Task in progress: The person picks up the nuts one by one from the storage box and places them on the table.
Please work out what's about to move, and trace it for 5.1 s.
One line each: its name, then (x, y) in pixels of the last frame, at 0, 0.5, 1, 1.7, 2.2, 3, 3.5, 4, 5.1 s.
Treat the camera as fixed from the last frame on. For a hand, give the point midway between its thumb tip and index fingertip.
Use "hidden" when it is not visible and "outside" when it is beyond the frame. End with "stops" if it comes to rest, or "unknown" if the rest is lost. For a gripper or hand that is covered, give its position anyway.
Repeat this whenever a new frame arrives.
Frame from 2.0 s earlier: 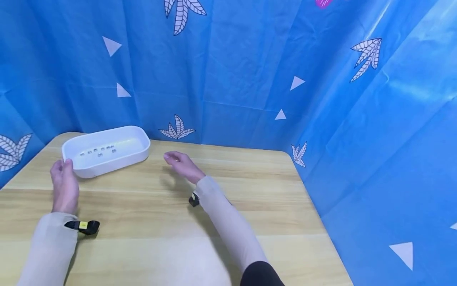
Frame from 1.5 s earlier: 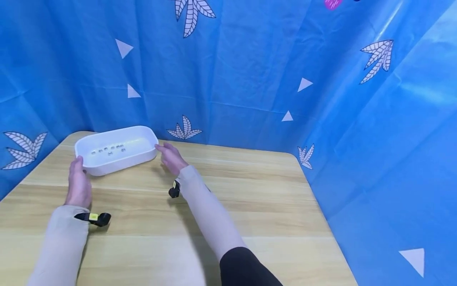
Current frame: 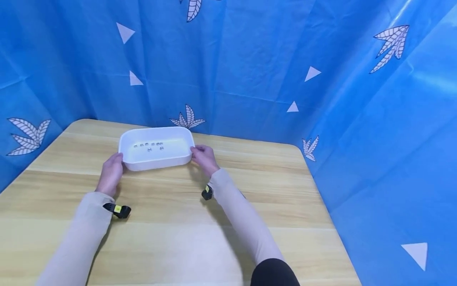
white plastic storage box: (156, 149) (169, 155) (177, 161) (179, 165) stops
small metal nut: (149, 149) (161, 155) (170, 162) stops
small metal nut: (161, 148) (173, 155) (182, 162) stops
left hand: (115, 152) (128, 158) (136, 163) (139, 158) (142, 149) stops
right hand: (188, 147) (200, 159) (208, 168) (210, 173) (210, 173) (210, 172) (215, 166) (215, 160) (190, 150)

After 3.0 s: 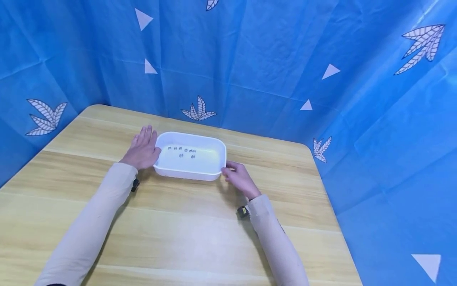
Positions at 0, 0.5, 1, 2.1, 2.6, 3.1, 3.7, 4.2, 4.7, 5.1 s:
right hand: (219, 165) (224, 160) (224, 154) (200, 142) (190, 141) (183, 146) (179, 150) (177, 152) stops

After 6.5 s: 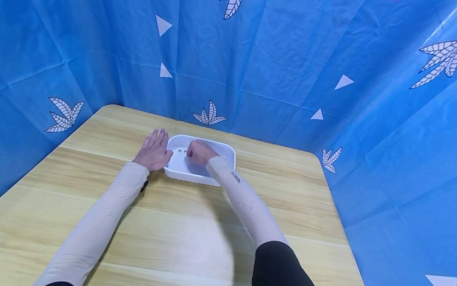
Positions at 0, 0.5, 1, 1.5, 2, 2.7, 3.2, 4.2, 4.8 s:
small metal nut: hidden hidden (189, 159) (188, 161) (188, 155) (190, 152) (192, 150) (212, 150) (232, 151)
right hand: (184, 157) (183, 156) (184, 157) (184, 158) (184, 157) (186, 152) (188, 149) (208, 149) (228, 151)

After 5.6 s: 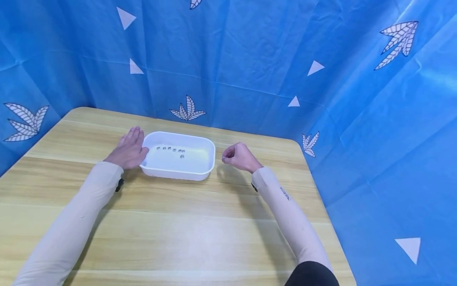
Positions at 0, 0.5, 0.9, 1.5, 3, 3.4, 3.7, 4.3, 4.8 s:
small metal nut: (223, 160) (223, 165) (221, 169) stops
right hand: (220, 161) (219, 166) (219, 170) (217, 172) (219, 157) (215, 149) (207, 146) (193, 145) (182, 144)

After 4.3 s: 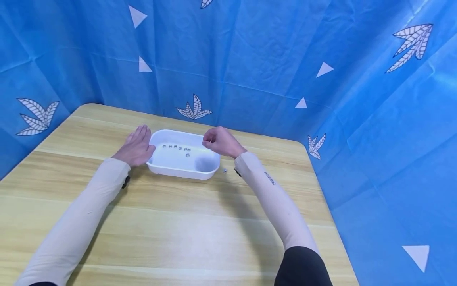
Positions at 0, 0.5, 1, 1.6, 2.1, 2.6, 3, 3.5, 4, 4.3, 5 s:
right hand: (199, 144) (189, 143) (183, 150) (180, 152) (183, 153) unknown

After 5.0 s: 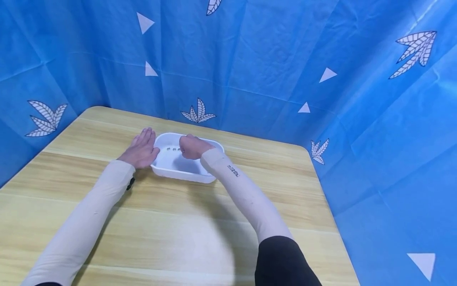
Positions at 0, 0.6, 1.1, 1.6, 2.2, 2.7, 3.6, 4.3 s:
small metal nut: hidden hidden (196, 151) (207, 154) (217, 156) (226, 157) (233, 169) (232, 172)
right hand: (180, 154) (184, 153) (193, 152) (202, 153) (212, 156) (221, 157) (231, 171) (230, 174)

